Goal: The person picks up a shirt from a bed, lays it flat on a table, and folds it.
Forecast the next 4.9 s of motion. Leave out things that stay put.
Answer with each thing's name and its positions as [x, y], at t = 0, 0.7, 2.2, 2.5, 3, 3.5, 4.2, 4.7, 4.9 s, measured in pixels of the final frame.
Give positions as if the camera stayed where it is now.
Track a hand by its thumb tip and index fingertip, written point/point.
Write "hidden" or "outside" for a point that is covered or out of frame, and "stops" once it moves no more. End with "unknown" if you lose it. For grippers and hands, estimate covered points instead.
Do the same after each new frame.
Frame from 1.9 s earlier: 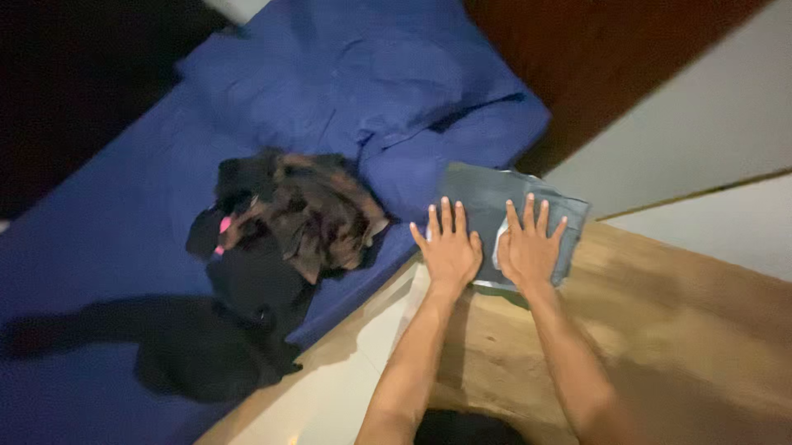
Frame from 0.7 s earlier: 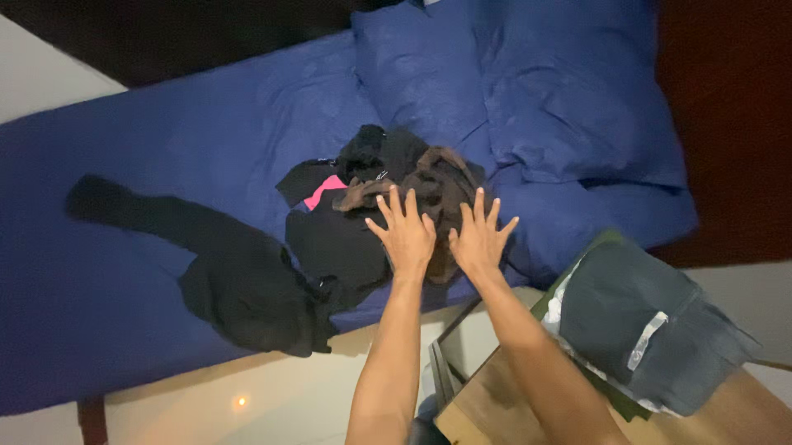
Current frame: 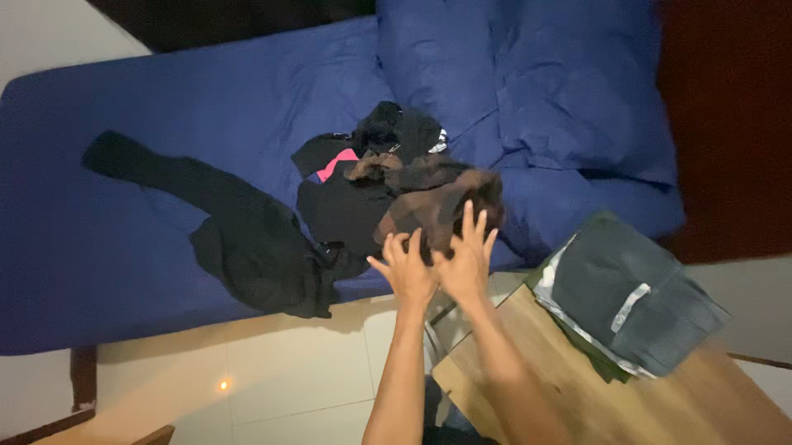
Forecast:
brown plaid shirt: [439, 210] [381, 343] outside outside outside outside outside outside outside
left hand: [434, 262]/[416, 232] [387, 413]/[369, 393] outside outside outside outside outside outside outside
right hand: [436, 255]/[438, 233] outside/[398, 416] outside outside outside outside outside outside outside

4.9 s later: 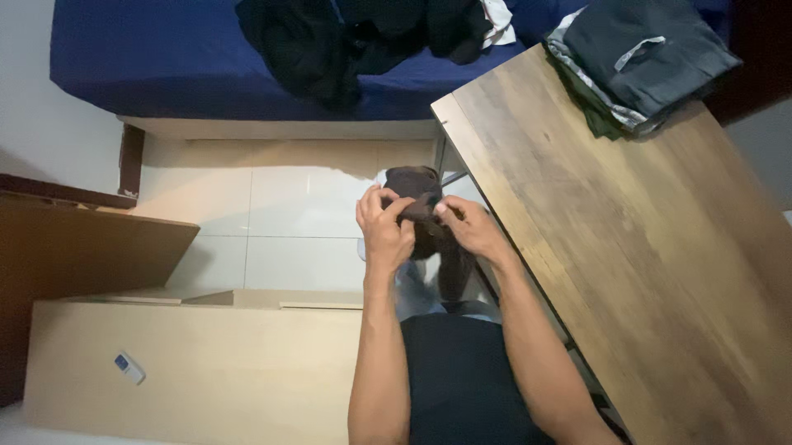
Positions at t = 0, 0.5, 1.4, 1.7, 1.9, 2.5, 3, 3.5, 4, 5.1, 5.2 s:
brown plaid shirt: [424, 220] [408, 209] [428, 224] [427, 222] [428, 219] [434, 230] [434, 234] [438, 234] [435, 228] stops
left hand: [405, 221]/[412, 204] [389, 223]/[396, 203] [413, 218]/[418, 212] [404, 215]/[410, 208] [413, 223]/[414, 200] [419, 232]/[415, 200] [412, 226]/[412, 216] [419, 238]/[417, 225] [426, 235]/[416, 208] [415, 224]/[427, 200] [410, 222]/[419, 201]
right hand: [437, 209]/[440, 216] [429, 231]/[429, 221] [432, 221]/[434, 216] [442, 221]/[437, 212] [436, 218]/[433, 207] [452, 220]/[446, 213] [463, 233]/[451, 218] [465, 226]/[447, 209] [449, 233]/[445, 218] [452, 234]/[445, 207] [455, 226]/[447, 207]

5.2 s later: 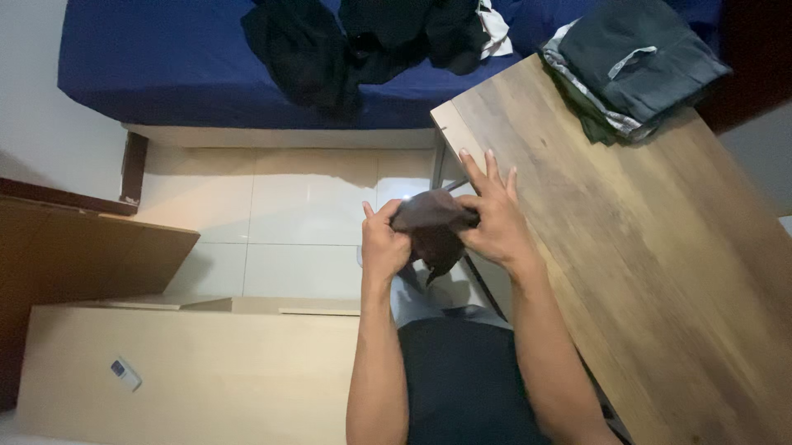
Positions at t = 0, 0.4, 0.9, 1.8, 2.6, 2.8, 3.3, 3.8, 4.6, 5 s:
brown plaid shirt: [434, 226] [440, 236] [437, 233] [437, 231] [423, 244] [423, 238] [430, 240] [447, 242] [439, 249] [429, 254]
left hand: [409, 223]/[418, 202] [434, 229]/[434, 200] [422, 218]/[416, 207] [428, 242]/[424, 185] [398, 232]/[395, 213] [416, 252]/[414, 203] [390, 245]/[400, 229] [427, 236]/[437, 211] [425, 235]/[423, 214] [404, 230]/[420, 216]
right hand: [452, 227]/[445, 208] [448, 225]/[435, 213] [466, 202]/[461, 199] [450, 230]/[446, 217] [441, 237]/[440, 226] [441, 240]/[432, 226] [480, 227]/[453, 212] [458, 227]/[442, 215] [435, 233]/[430, 224] [449, 237]/[427, 224]

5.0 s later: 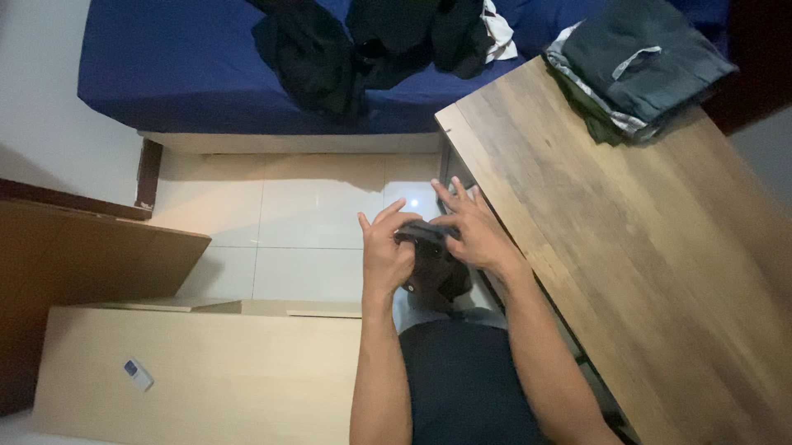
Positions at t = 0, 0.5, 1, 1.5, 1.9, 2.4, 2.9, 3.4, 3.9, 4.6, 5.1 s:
brown plaid shirt: [433, 260] [441, 261] [451, 259] [450, 261] [451, 253] [428, 249] [425, 239] [420, 237] [417, 242] [411, 240] [396, 244]
left hand: [408, 235]/[423, 221] [436, 233]/[439, 228] [430, 246]/[440, 227] [438, 248]/[435, 233] [431, 242]/[437, 229] [407, 238]/[391, 216] [417, 235]/[412, 219] [394, 221]/[389, 211] [410, 241]/[406, 219] [390, 225]/[379, 220] [379, 258]/[368, 231]
right hand: [452, 242]/[431, 229] [452, 240]/[434, 228] [482, 237]/[457, 221] [462, 246]/[460, 242] [483, 236]/[462, 214] [457, 232]/[444, 219] [438, 232]/[426, 221] [447, 219]/[433, 202] [428, 231]/[429, 222] [430, 219]/[435, 208] [415, 227]/[409, 218]

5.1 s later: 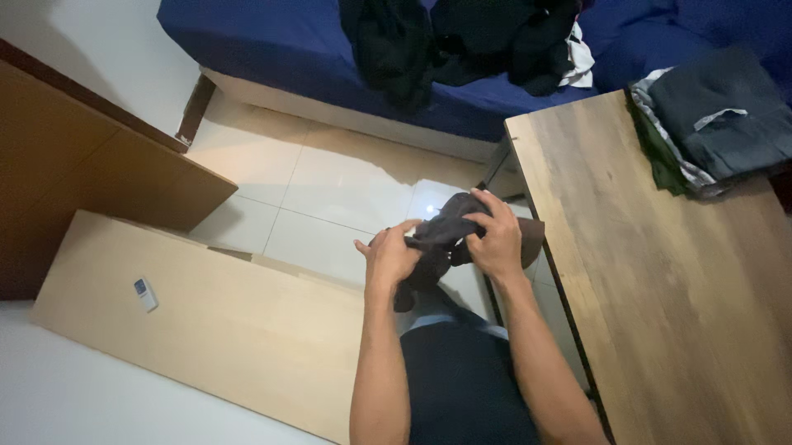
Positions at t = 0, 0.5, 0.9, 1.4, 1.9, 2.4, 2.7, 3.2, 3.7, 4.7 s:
brown plaid shirt: [445, 241] [451, 256] [459, 248] [458, 232] [463, 239] [465, 234] [465, 228] [460, 244] [457, 252] [457, 237]
left hand: [426, 250]/[420, 222] [442, 238]/[441, 227] [451, 248]/[441, 231] [429, 243]/[444, 223] [441, 232]/[456, 206] [441, 228]/[448, 214] [451, 235]/[456, 209] [432, 241]/[462, 215] [447, 274]/[449, 231] [436, 218]/[433, 201]
right hand: [469, 229]/[465, 219] [465, 237]/[463, 221] [479, 242]/[472, 228] [476, 241]/[469, 228] [488, 237]/[488, 208] [489, 233]/[486, 200] [478, 228]/[475, 212] [481, 229]/[487, 190] [472, 239]/[467, 234] [472, 231]/[473, 237]

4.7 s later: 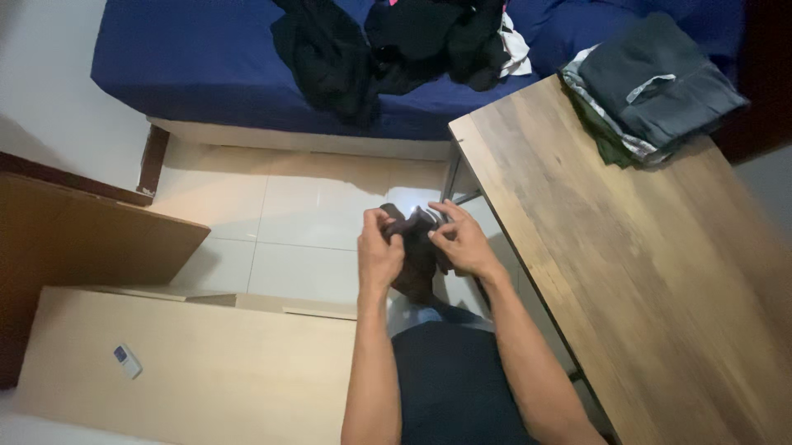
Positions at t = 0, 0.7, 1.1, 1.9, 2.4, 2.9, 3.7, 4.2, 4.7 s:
brown plaid shirt: [418, 247] [440, 240] [436, 245] [442, 251] [492, 247] [479, 231] [526, 208] [571, 287] [591, 333]
left hand: [393, 233]/[387, 216] [435, 252]/[427, 243] [422, 243]/[419, 244] [443, 289]/[429, 248] [449, 282]/[451, 261] [416, 214]/[410, 204] [485, 168]/[488, 158] [545, 230]/[551, 226] [582, 270]/[587, 265]
right hand: [433, 238]/[436, 243] [453, 211]/[456, 225] [465, 215]/[470, 225] [457, 217]/[464, 216] [559, 189]/[557, 198] [577, 204]/[580, 200] [564, 251]/[571, 262] [590, 349]/[595, 354] [613, 397]/[615, 405]

